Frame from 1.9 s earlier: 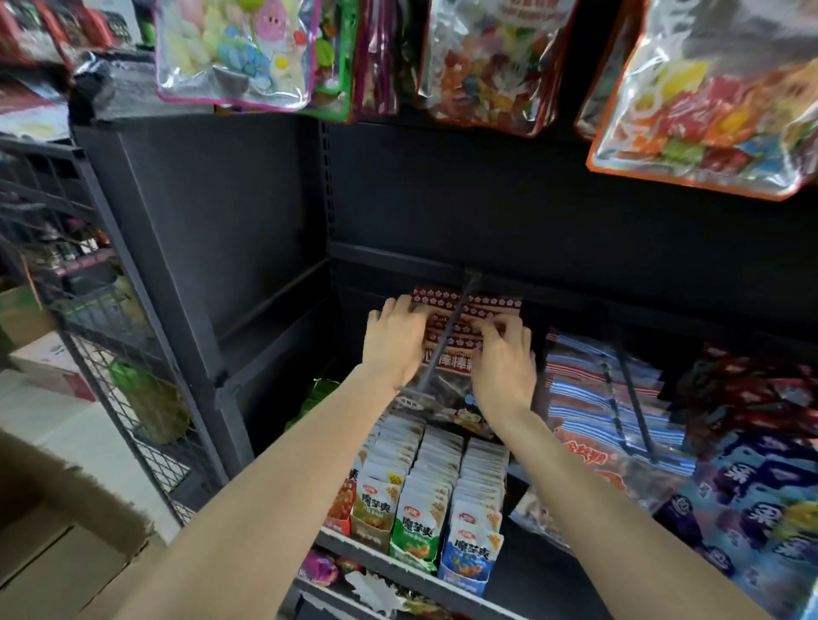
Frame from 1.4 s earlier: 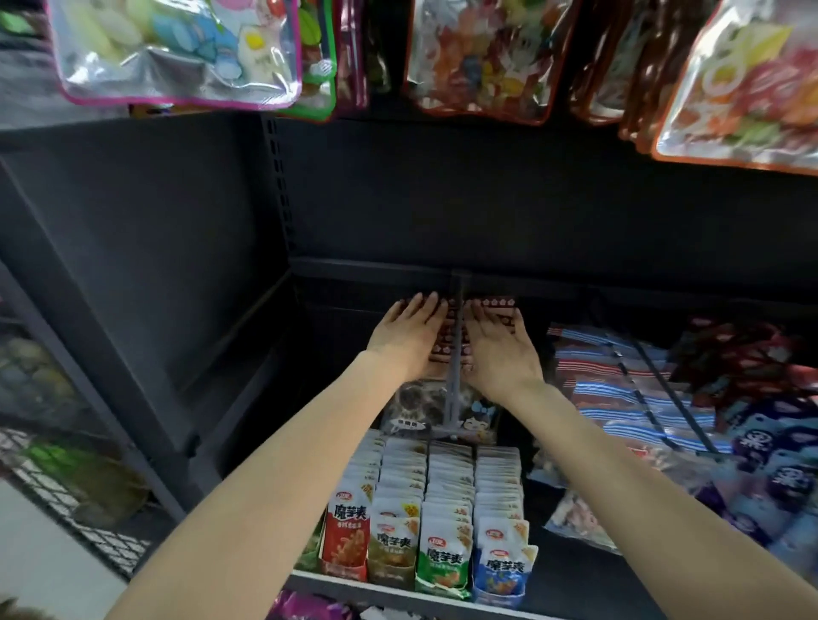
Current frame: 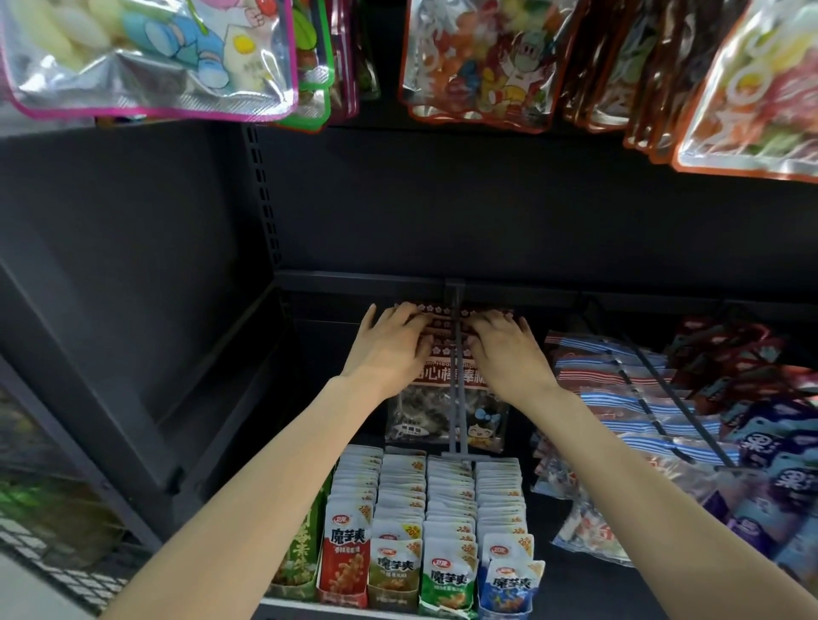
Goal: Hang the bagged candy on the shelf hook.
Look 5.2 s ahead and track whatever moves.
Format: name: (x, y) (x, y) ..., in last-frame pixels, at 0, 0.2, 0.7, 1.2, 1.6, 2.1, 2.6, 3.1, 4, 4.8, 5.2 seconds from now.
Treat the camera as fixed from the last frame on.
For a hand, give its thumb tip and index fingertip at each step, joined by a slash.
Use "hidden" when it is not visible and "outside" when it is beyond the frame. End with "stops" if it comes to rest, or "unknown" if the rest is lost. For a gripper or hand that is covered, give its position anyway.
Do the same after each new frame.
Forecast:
striped milk candy bags: (626, 415) (626, 415) (626, 415) (626, 415) (626, 415) (626, 415) (623, 454) (608, 462) (598, 446) stops
left hand: (429, 331)/(434, 309) (422, 353)/(442, 321) (422, 378)/(440, 332) (438, 322)/(439, 294) (438, 329)/(438, 301) (525, 304)/(518, 299) (610, 356)/(590, 328) (599, 356)/(577, 330) (565, 316)/(567, 309) (581, 332)/(580, 333) (578, 333)/(578, 326)
right hand: (474, 334)/(464, 317) (482, 350)/(465, 327) (481, 373)/(462, 344) (464, 333)/(470, 307) (460, 335)/(465, 312) (545, 306)/(531, 302) (661, 357)/(649, 328) (627, 363)/(617, 331) (620, 317)/(606, 318) (632, 338)/(614, 345) (627, 332)/(608, 330)

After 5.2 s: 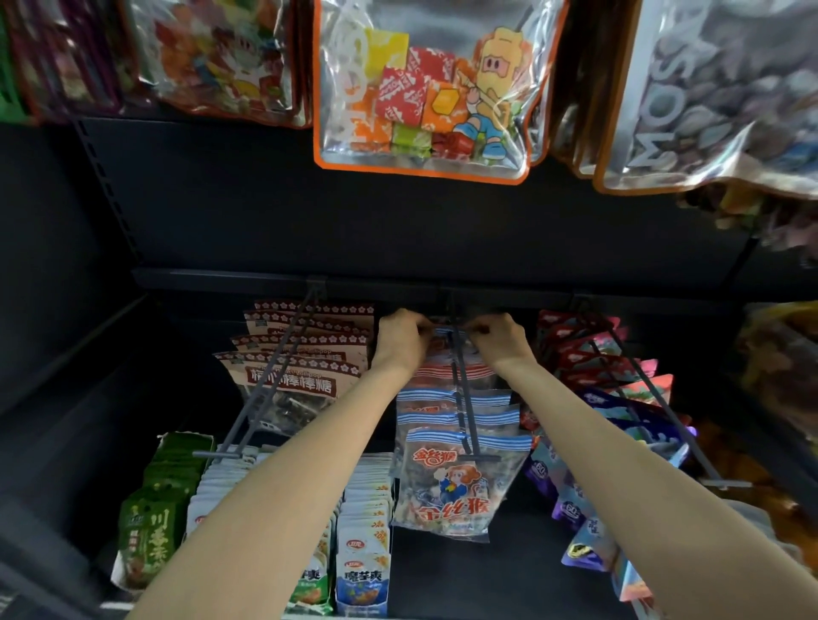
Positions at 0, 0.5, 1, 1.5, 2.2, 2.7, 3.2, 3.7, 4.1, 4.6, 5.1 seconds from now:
striped milk candy bags: (455, 435) (454, 438) (455, 434) (453, 435) (452, 437) (450, 438) (464, 458) (443, 404) stops
red, purple and blue candy pouches: (620, 415) (620, 415) (620, 415) (620, 415) (620, 415) (620, 415) (620, 415) (594, 443) (575, 438) (567, 436) (564, 438)
left hand: (425, 328)/(432, 321) (432, 347)/(434, 346) (423, 337)/(429, 332) (419, 358)/(433, 353) (438, 388)/(441, 380) (441, 432)/(454, 408) (492, 388)/(501, 370) (592, 371)/(578, 365) (584, 330)/(557, 336) (570, 323)/(561, 323) (570, 317)/(562, 319)
right hand: (474, 327)/(462, 325) (479, 343)/(469, 346) (479, 343)/(477, 329) (498, 360)/(482, 354) (484, 384)/(480, 377) (482, 416)/(463, 390) (542, 405)/(509, 378) (695, 374)/(678, 363) (629, 329)/(619, 320) (618, 319)/(608, 326) (617, 322)/(606, 324)

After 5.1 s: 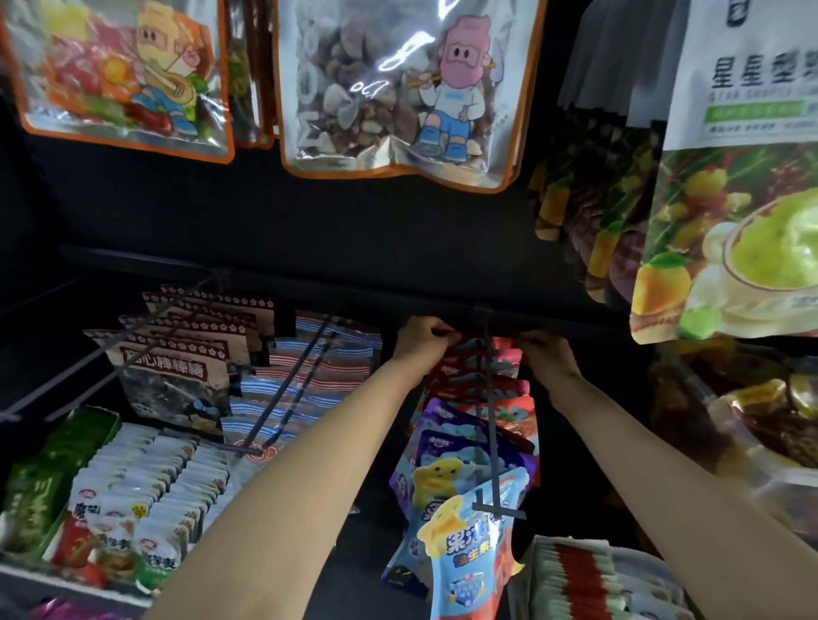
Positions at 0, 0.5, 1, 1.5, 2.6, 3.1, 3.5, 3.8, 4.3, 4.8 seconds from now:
left hand: (459, 331)/(457, 332) (454, 317)/(447, 326) (436, 333)/(438, 325) (443, 348)/(439, 344) (446, 340)/(442, 339) (467, 364)/(466, 354) (460, 363)/(462, 360) (455, 353)/(464, 355) (426, 337)/(426, 336) (431, 348)/(435, 346)
right hand: (515, 341)/(508, 343) (516, 334)/(505, 339) (509, 356)/(504, 353) (506, 358)/(502, 358) (507, 356)/(503, 356) (508, 367)/(507, 365) (515, 378)/(495, 361) (518, 368)/(499, 348) (510, 371)/(503, 371) (515, 365)/(512, 362)

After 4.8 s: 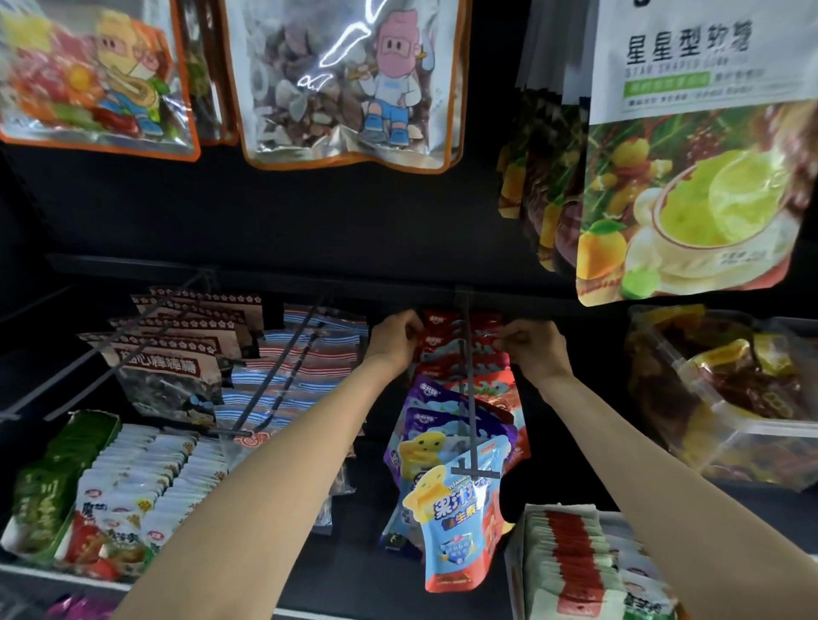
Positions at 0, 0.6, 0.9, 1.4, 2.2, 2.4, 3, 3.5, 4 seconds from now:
red, purple and blue candy pouches: (454, 437) (453, 439) (457, 439) (453, 438) (453, 439) (456, 439) (449, 440) (457, 443) (451, 457)
left hand: (417, 333)/(421, 331) (442, 320)/(447, 298) (443, 325)/(441, 303) (429, 326)/(432, 321) (431, 349)/(431, 348) (433, 364)/(434, 360) (427, 365)/(431, 364) (397, 384)/(408, 373) (406, 414)/(413, 420)
right hand: (497, 344)/(494, 341) (502, 338)/(489, 303) (494, 364)/(485, 307) (508, 332)/(493, 312) (499, 347)/(500, 349) (491, 376)/(489, 371) (494, 381)/(492, 374) (511, 396)/(529, 388) (505, 428)/(485, 450)

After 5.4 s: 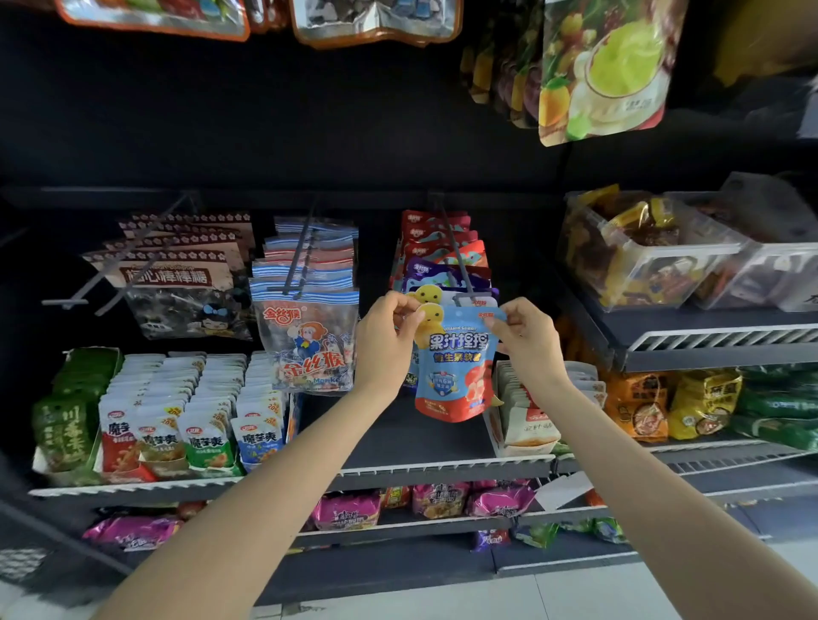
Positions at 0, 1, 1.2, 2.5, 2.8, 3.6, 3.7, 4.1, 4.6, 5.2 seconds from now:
left hand: (420, 308)/(417, 308) (410, 272)/(417, 269) (416, 286)/(424, 283) (419, 296)/(424, 295) (423, 285)/(428, 287) (440, 263)/(425, 256) (440, 265)/(424, 256) (442, 268)/(420, 250) (441, 261)/(426, 236) (438, 264)/(420, 248)
right hand: (486, 313)/(494, 318) (497, 275)/(490, 276) (488, 277)/(481, 280) (486, 297)/(484, 296) (489, 294)/(484, 294) (460, 262)/(455, 244) (458, 263)/(455, 247) (457, 265)/(459, 249) (447, 270)/(451, 232) (443, 270)/(455, 240)

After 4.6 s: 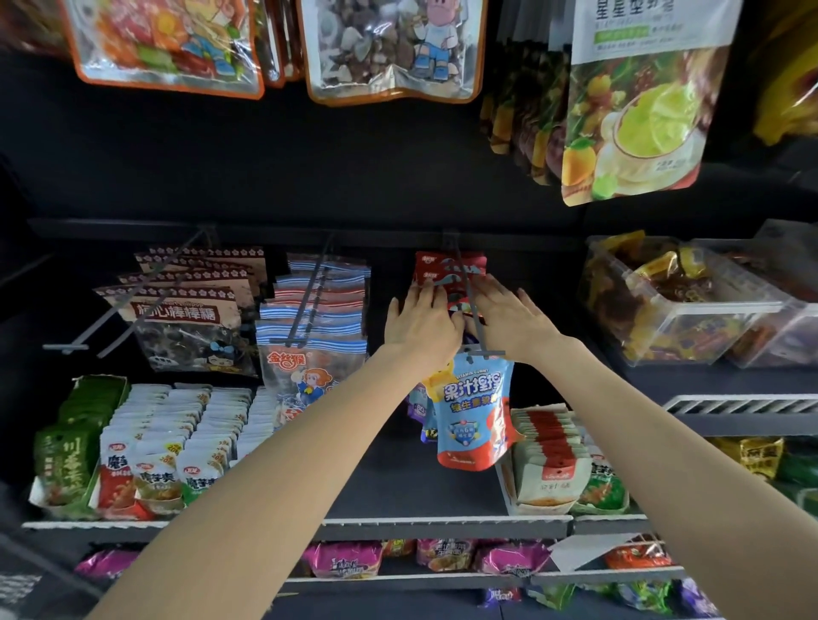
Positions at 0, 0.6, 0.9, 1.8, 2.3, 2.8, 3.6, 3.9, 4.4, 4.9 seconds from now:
white and green star gummy bags: (639, 79) (639, 79) (639, 79) (639, 79) (641, 66) (598, 81) (567, 98) (577, 100) (560, 114) (554, 114)
left hand: (454, 308)/(439, 280) (451, 311)/(433, 292) (447, 296)/(433, 283) (454, 250)/(457, 245) (579, 84)/(565, 52) (629, 98)/outside outside outside outside outside
right hand: (461, 317)/(466, 276) (457, 317)/(470, 284) (472, 300)/(468, 267) (506, 271)/(490, 263) (609, 206)/(575, 202) (649, 67)/(731, 4) outside outside outside outside

